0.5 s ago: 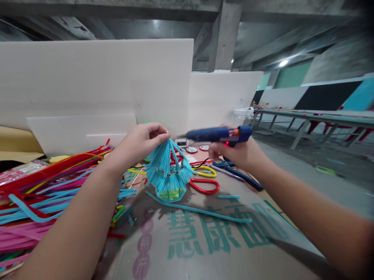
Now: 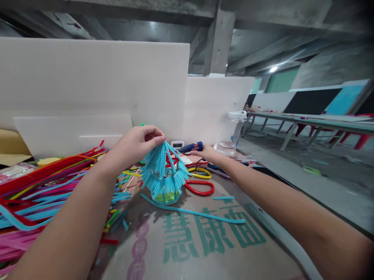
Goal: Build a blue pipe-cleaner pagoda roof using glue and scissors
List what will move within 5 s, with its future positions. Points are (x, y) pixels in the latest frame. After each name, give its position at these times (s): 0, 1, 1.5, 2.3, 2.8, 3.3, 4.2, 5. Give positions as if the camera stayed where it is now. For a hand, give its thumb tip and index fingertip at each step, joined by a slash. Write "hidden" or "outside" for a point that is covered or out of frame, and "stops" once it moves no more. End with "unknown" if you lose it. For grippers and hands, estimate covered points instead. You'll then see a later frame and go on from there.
long light blue pipe cleaner: (192, 212) (174, 213) (167, 210) (197, 182) (198, 185) (202, 199) (205, 192) (211, 229)
blue pipe-cleaner pagoda: (165, 173) (151, 163) (153, 167) (165, 173) (165, 172) (164, 172) (165, 173) (165, 177)
left hand: (166, 138)/(164, 142) (147, 127)/(146, 130) (152, 131)/(151, 135) (165, 137)/(163, 142) (161, 125)/(162, 125) (171, 133)/(169, 135) (169, 139)/(168, 142) (168, 142)/(167, 147)
right hand: (190, 153)/(191, 151) (179, 214)/(179, 207) (173, 213)/(171, 213) (190, 170)/(184, 162) (187, 171)/(183, 168) (182, 175)/(179, 176) (189, 164)/(191, 173) (176, 182)/(180, 189)

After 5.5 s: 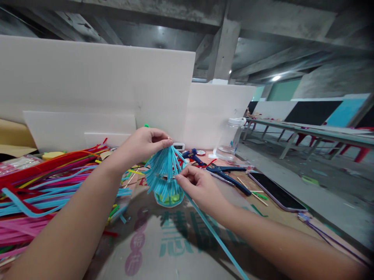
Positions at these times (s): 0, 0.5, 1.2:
long light blue pipe cleaner: (206, 220) (204, 219) (197, 222)
right hand: (174, 176)/(180, 184) (175, 174)/(180, 181) (173, 184)/(174, 196)

